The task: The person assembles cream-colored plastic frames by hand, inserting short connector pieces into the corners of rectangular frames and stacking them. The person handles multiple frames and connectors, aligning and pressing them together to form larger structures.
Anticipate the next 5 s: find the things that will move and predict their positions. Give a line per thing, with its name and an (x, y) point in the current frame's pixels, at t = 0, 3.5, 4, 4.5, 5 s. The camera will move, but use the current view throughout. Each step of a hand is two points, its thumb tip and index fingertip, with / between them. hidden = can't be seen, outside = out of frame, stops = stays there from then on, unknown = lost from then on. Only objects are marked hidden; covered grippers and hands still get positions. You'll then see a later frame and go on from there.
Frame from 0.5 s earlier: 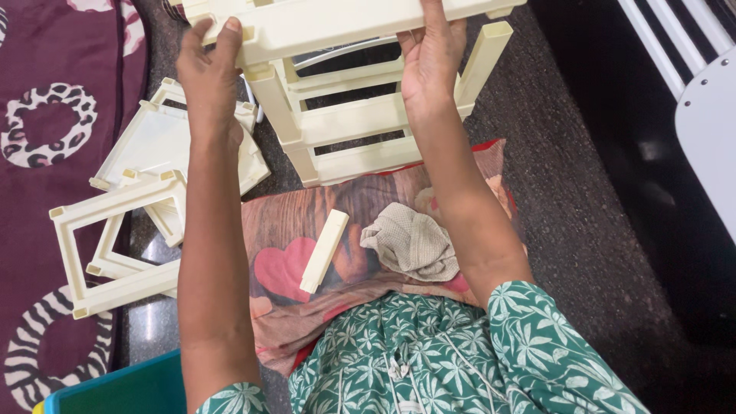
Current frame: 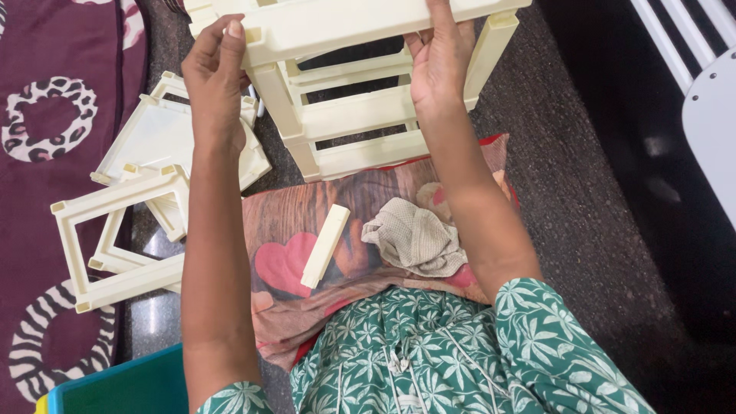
cream rectangular plastic frame: (351, 17) (407, 54) (396, 38) (390, 29) (385, 17)
left hand: (235, 29)/(245, 23) (344, 89)/(316, 87) (352, 81)/(323, 79) (335, 42)/(298, 46) outside/(194, 6)

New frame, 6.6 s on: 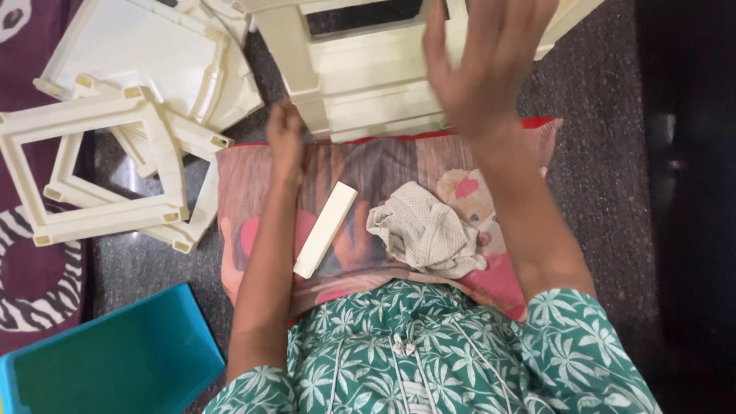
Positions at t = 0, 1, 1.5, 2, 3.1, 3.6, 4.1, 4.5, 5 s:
cream plastic tiered rack: (374, 63) (374, 63) (374, 63) (431, 70) (577, 60) stops
cream rectangular plastic frame: (90, 167) (90, 167) (90, 167) (90, 167) (90, 167) (73, 180) (89, 96) (230, 36) (349, 52)
short cream plastic connector: (324, 230) (298, 223) (180, 190) (192, 180) (316, 122) (335, 115) (368, 72) (418, 34) (453, 63)
left hand: (292, 109)/(295, 94) (270, 197)/(307, 194) (164, 200)/(166, 197) (181, 194)/(177, 191) (320, 147)/(322, 131) (186, 185)/(148, 184) (240, 125)/(193, 114) (391, 90)/(354, 88) (418, 100)/(388, 87)
right hand: (432, 51)/(449, 35) (344, 208)/(329, 184) (396, 142)/(398, 113) (402, 137)/(401, 101) (333, 127)/(342, 109) (357, 109)/(358, 109) (387, 75)/(386, 72) (427, 44)/(423, 31) (453, 61)/(457, 66)

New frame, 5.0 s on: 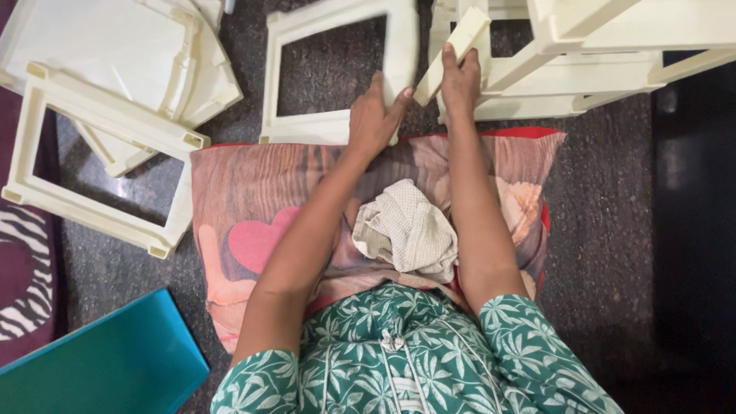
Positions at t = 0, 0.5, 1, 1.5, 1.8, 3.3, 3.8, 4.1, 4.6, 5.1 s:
cream rectangular plastic frame: (336, 69) (343, 73) (325, 96) (324, 89) (332, 87) (353, 90) (355, 96) stops
short cream plastic connector: (451, 55) (473, 60) (442, 65) (417, 76) (421, 77) (436, 25) (434, 25) stops
left hand: (411, 93)/(378, 75) (381, 145)/(363, 106) (363, 136)/(353, 117) (272, 111)/(242, 112) (287, 105)/(275, 109) (366, 133)/(370, 133) (366, 137)/(374, 138) (363, 135)/(369, 137) (293, 88)/(280, 71) (291, 153)/(282, 159)
right hand: (450, 46)/(453, 51) (472, 48)/(480, 42) (437, 60)/(440, 60) (408, 91)/(425, 80) (415, 91)/(433, 74) (447, 36)/(447, 19) unknown

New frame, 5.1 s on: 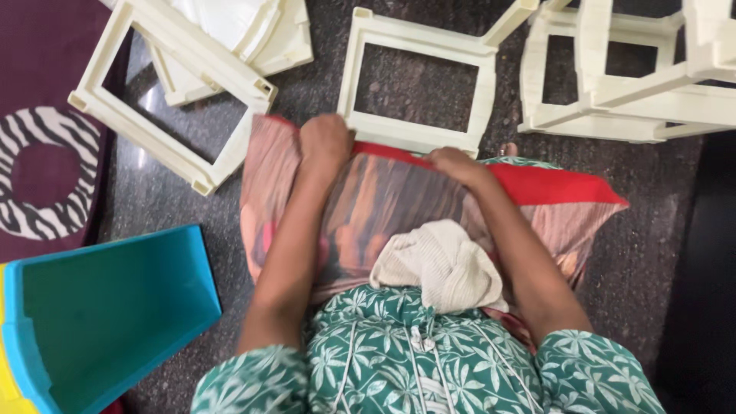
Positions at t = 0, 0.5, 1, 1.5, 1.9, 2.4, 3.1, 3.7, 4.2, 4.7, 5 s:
short cream plastic connector: hidden hidden hidden hidden hidden outside (647, 36) (488, 83) (467, 111) (471, 74) (421, 23)
short cream plastic connector: hidden hidden hidden hidden hidden outside (532, 59) (401, 89) (383, 87) (313, 45) (320, 50)
short cream plastic connector: hidden hidden hidden hidden hidden outside (448, 72) (315, 88) (305, 54) (235, 92) (244, 79)
left hand: (350, 126)/(338, 130) (375, 50)/(375, 32) outside outside outside outside (410, 94)/(414, 64) (395, 87)/(400, 84) (394, 85)/(398, 85) (301, 50)/(303, 37) (311, 48)/(314, 38)
right hand: (429, 161)/(421, 158) (419, 146)/(418, 135) (417, 138)/(416, 125) (420, 136)/(419, 122) (419, 132)/(420, 119) (419, 128)/(421, 114) (531, 62)/(520, 57) (446, 105)/(463, 77) (428, 120)/(437, 94) (455, 91)/(473, 74) (438, 24)/(447, 24)

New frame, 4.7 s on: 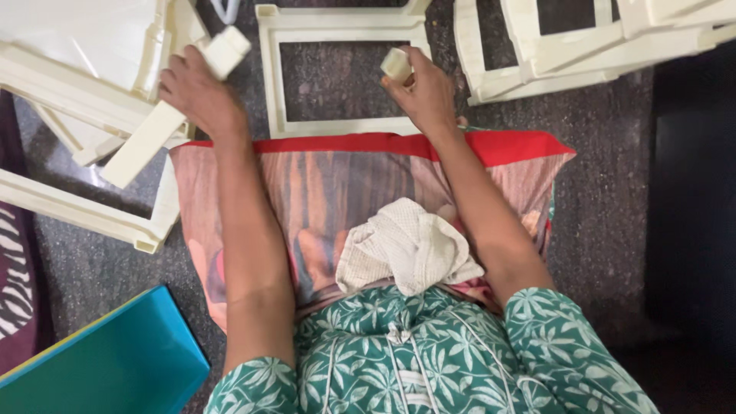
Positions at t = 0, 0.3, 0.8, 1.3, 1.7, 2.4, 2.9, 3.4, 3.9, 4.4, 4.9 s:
cream rectangular plastic frame: (345, 78) (345, 78) (345, 78) (345, 78) (345, 78) (345, 78) (355, 102) (358, 91) (355, 66) stops
short cream plastic connector: (398, 67) (326, 15) outside outside outside outside stops
short cream plastic connector: (213, 64) (223, 69) (224, 47) (226, 45) (232, 46) (240, 50) (273, 65) (280, 69) (300, 84) (379, 90) (420, 93)
short cream plastic connector: (140, 147) (145, 129) (161, 116) (161, 112) (161, 109) (162, 109) (192, 125) (206, 126) (198, 111) (283, 92) (271, 66)
left hand: (200, 75)/(197, 59) (211, 70)/(210, 57) (219, 72)/(199, 30) (222, 68)/(200, 28) (228, 70)/(206, 27) (230, 66)/(216, 27) (259, 78)/(254, 37) (267, 84)/(263, 44) (290, 80)/(293, 55) (287, 91)/(287, 77) (264, 73)/(251, 60)
right hand: (387, 82)/(402, 57) (348, 6)/(359, 2) outside outside outside (273, 11)/outside (377, 127)/(383, 122) (378, 134)/(381, 134) (347, 114)/(346, 66) (389, 105)/(389, 73) (394, 88)/(389, 59)

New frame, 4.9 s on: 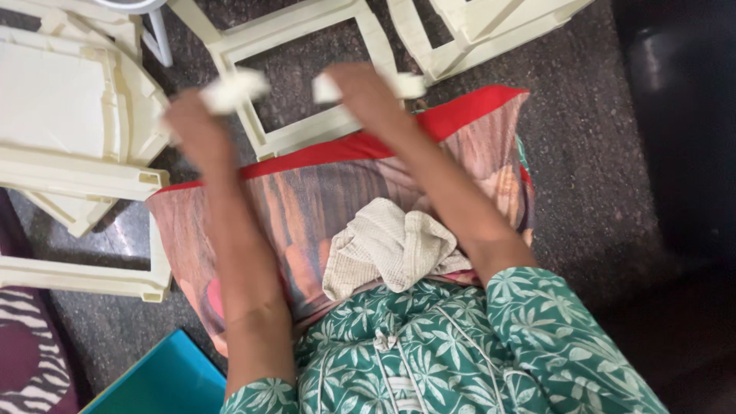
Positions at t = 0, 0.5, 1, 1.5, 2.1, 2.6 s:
short cream plastic connector: (368, 86) (378, 69) (389, 96) (387, 88) stops
short cream plastic connector: (219, 99) (213, 112) (240, 141) hidden hidden hidden
left hand: (213, 107)/(197, 99) (231, 137)/(201, 122) (243, 159)/(234, 138) (237, 154)/(237, 157) (229, 146)/(229, 157) (230, 150)/(227, 158)
right hand: (342, 88)/(326, 61) (372, 82)/(376, 55) (392, 105)/(383, 90) (391, 98)/(385, 80) (394, 101)/(391, 82) (388, 101)/(385, 82)

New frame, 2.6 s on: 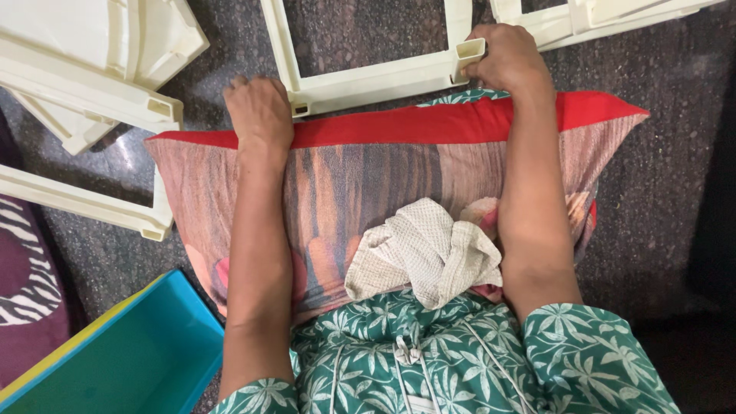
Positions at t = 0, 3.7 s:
left hand: (270, 94)/(264, 102) (284, 82)/(296, 73)

